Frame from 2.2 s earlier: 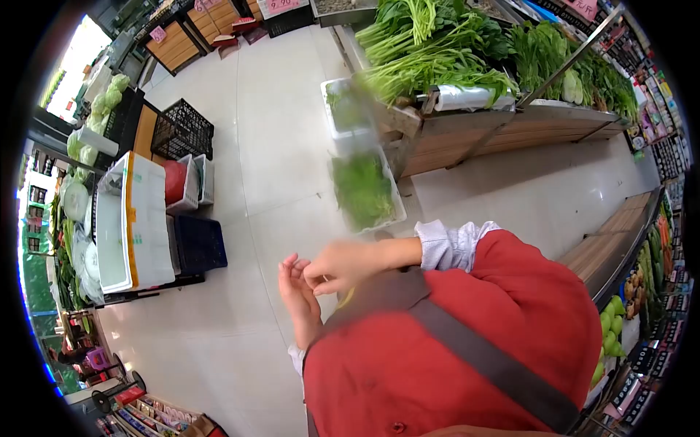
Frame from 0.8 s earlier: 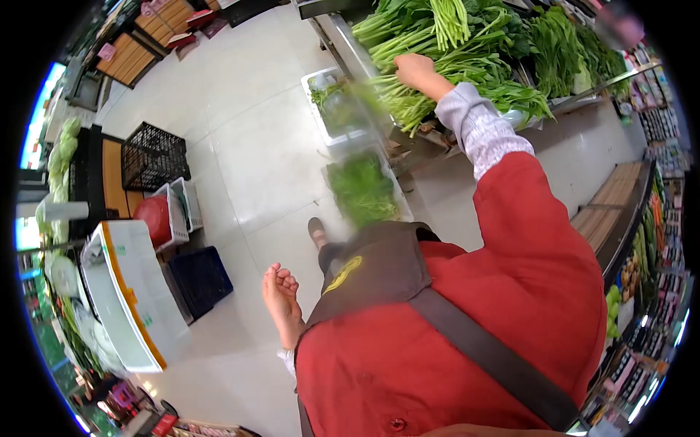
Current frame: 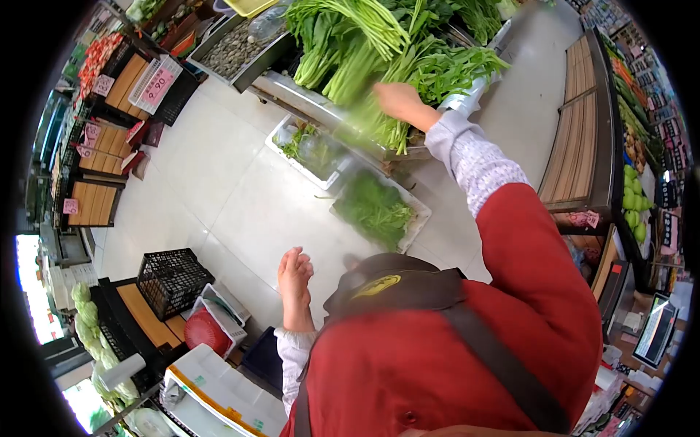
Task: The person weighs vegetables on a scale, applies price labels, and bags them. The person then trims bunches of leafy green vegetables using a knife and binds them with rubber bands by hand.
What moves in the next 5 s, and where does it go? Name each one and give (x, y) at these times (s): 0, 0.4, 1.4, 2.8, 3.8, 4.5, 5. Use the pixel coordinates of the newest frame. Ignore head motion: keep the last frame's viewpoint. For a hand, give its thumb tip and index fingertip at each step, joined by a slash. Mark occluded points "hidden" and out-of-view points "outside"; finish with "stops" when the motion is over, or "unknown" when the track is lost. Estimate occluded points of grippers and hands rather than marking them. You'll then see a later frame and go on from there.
bunch of water spinach: (402, 79) (408, 81) (416, 86) (412, 87) (432, 64) (438, 71) (434, 61)
left hand: (293, 250)/(300, 250) (332, 135)/(334, 137) (387, 91)/(390, 91) (389, 97)/(395, 88) (405, 97)/(402, 92) (406, 104)/(404, 96) (405, 108)/(400, 97)
right hand: (385, 99)/(383, 97) (405, 85)/(410, 84) (417, 100)/(427, 96) (394, 98)/(398, 105) (416, 96)/(418, 99) (395, 185)/(402, 188) (407, 64)/(414, 68)

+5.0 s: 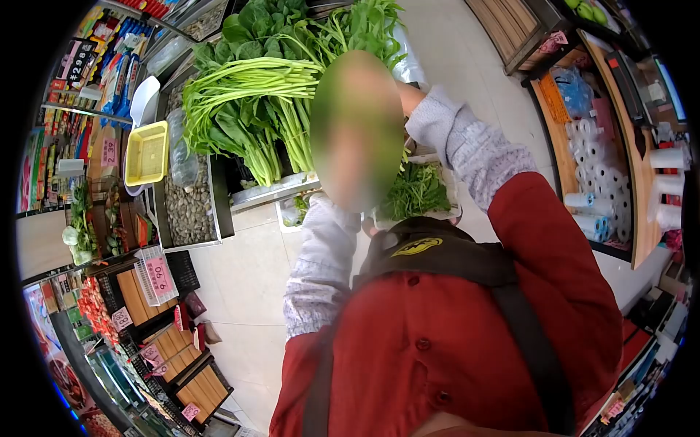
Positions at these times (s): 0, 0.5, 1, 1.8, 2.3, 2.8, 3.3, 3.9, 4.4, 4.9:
bunch of water spinach: (345, 55) (340, 74) (344, 85) (351, 89) (351, 89) (343, 87) (345, 83) (343, 81) stops
left hand: (377, 125)/(362, 119) (363, 123)/(356, 119) (348, 115)/(350, 117) (368, 111)/(367, 113) (360, 107)/(366, 103) (355, 112)/(355, 110) (356, 112)/(354, 107) (364, 109)/(353, 105) (373, 120)/(353, 108) (378, 119)/(353, 107)
right hand: (336, 86)/(343, 83) (342, 86)/(350, 93) (410, 142)/(419, 142) (384, 138)/(392, 128) (385, 138)/(376, 148) (379, 142)/(388, 145) (364, 132)/(365, 139) (375, 123)/(378, 127) (362, 110)/(366, 117) (362, 111)/(369, 116)

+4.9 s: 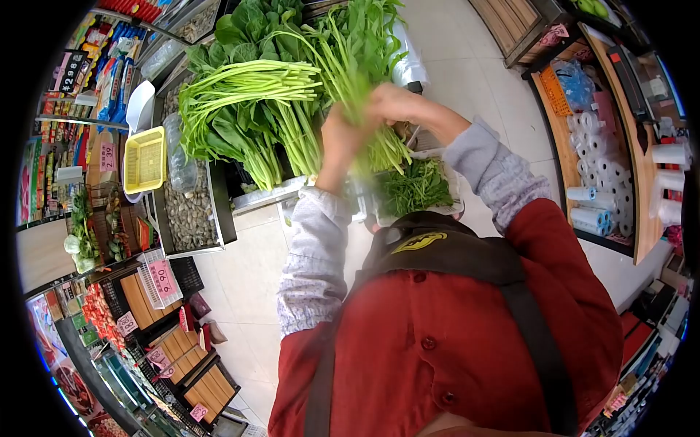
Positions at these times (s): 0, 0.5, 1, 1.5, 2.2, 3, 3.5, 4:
bunch of water spinach: (342, 79) (342, 81) (339, 72) (340, 73) (339, 83) (354, 80) (352, 87) (359, 88)
single water spinach stalk: hidden (413, 82) (431, 175) hidden hidden hidden hidden hidden
left hand: (380, 122)/(354, 109) (359, 119)/(353, 106) (332, 97)/(341, 82) (330, 103)/(344, 94) (338, 106)/(346, 104) (382, 122)/(365, 101) (378, 125)/(369, 108) (373, 108)/(372, 108)
right hand: (363, 114)/(371, 118) (416, 139)/(419, 144) (435, 201)/(440, 197) (355, 77)/(350, 65) (358, 95)/(361, 101) (384, 121)/(386, 122) (370, 116)/(374, 126) (379, 116)/(378, 124)

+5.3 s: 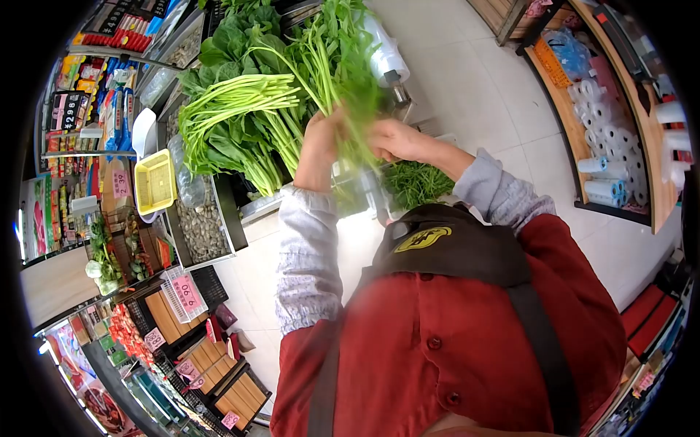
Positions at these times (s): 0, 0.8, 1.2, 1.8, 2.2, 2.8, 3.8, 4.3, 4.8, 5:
bunch of water spinach: (331, 87) (338, 85) (325, 86) (316, 94) (314, 92) (314, 91) (316, 94) (312, 92) (307, 95) (313, 97)
left hand: (341, 105)/(345, 100) (345, 96)/(356, 90) (336, 102)/(340, 98) (335, 123)/(326, 119) (336, 116)/(310, 104) (331, 118)/(314, 107) (331, 120)/(320, 109) (321, 113)/(323, 111) (318, 115)/(319, 116) (329, 117)/(328, 121)
right hand: (367, 143)/(367, 148) (379, 133)/(374, 142) (395, 164)/(399, 172) (417, 178)/(422, 174) (334, 140)/(342, 139) (333, 118)/(338, 126) (363, 112)/(364, 118) (418, 174)/(426, 167) (343, 134)/(350, 134) (345, 126)/(351, 128)

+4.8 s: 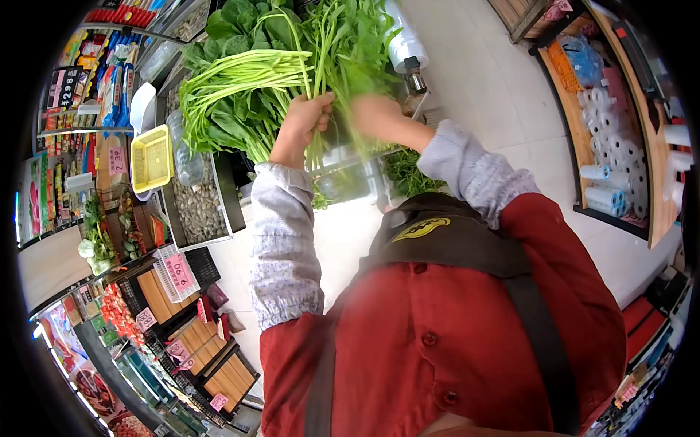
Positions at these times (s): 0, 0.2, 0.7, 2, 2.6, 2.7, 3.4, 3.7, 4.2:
bunch of water spinach: (322, 74) (327, 76) (335, 78) (329, 78) (337, 79) (337, 76) (335, 75) (337, 75) (322, 76)
left hand: (332, 96)/(332, 97) (342, 98)/(340, 103) (347, 98)/(348, 100) (338, 99)/(338, 99) (348, 106)/(343, 111) (346, 103)/(344, 105) (347, 97)/(343, 93) (348, 97)/(344, 93) (334, 101)/(333, 101)
right hand: (355, 117)/(362, 118) (360, 110)/(365, 112) (350, 112)/(351, 117) (343, 112)/(348, 112) (365, 120)/(367, 120) (358, 120)/(362, 119) (354, 103)/(354, 109) (356, 104)/(356, 111) (430, 174)/(433, 171)

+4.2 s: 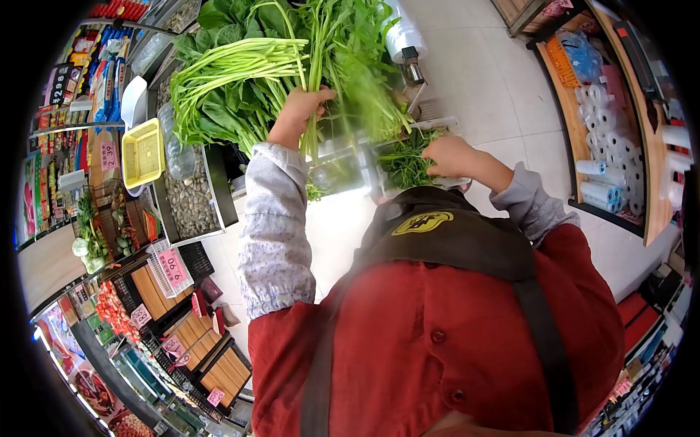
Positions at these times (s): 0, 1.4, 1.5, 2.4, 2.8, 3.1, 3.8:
bunch of water spinach: (317, 66) (326, 63) (325, 61) (329, 53) (335, 52) (336, 50) (362, 26)
left hand: (329, 90)/(328, 91) (335, 77)/(340, 81) (334, 78)/(339, 81) (339, 86)/(337, 82) (343, 84)/(340, 80) (338, 81)/(340, 79) (387, 51)/(378, 51)
right hand: (427, 166)/(430, 163) (349, 92)/(342, 95) (348, 94)/(342, 99) (332, 75)/(340, 84) (336, 74)/(347, 83) (360, 92)/(368, 103) (395, 45)/(393, 61)

